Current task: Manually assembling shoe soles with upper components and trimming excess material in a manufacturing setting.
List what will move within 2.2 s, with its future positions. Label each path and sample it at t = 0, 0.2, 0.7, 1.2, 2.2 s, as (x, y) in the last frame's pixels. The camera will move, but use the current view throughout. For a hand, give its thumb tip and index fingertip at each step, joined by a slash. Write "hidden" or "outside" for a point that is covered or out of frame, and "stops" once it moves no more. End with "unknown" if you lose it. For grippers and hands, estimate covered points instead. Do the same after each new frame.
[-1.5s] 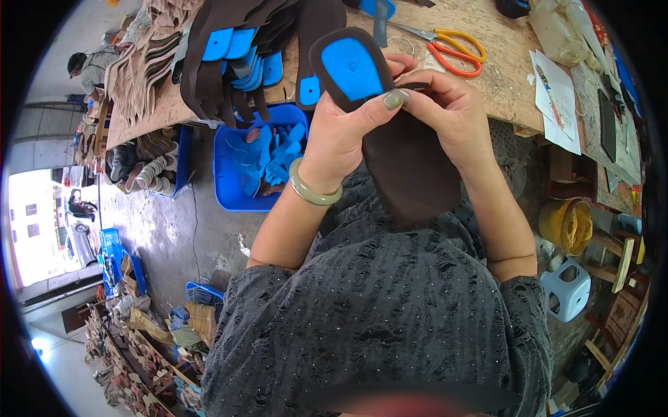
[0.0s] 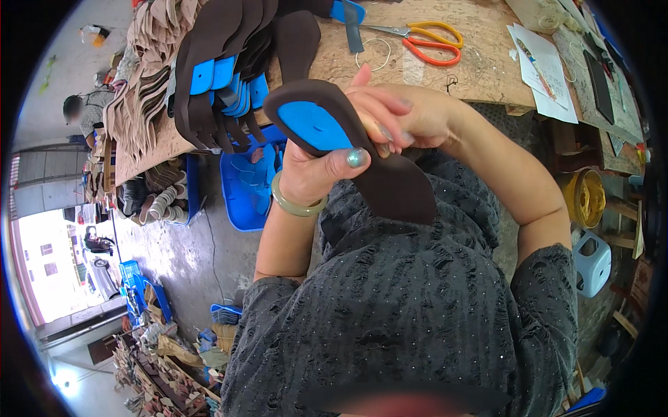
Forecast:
dark brown insole with blue heel insert: (355, 151) (338, 135) (341, 146) (347, 156) (378, 125)
left hand: (368, 169)/(373, 137) (339, 132)/(349, 105) (337, 136)/(350, 110) (330, 128)/(341, 66) (403, 90)/(373, 50)
right hand: (370, 145)/(347, 129) (356, 124)/(351, 116) (378, 147)/(374, 137) (373, 156)/(364, 163) (377, 37)/(365, 28)

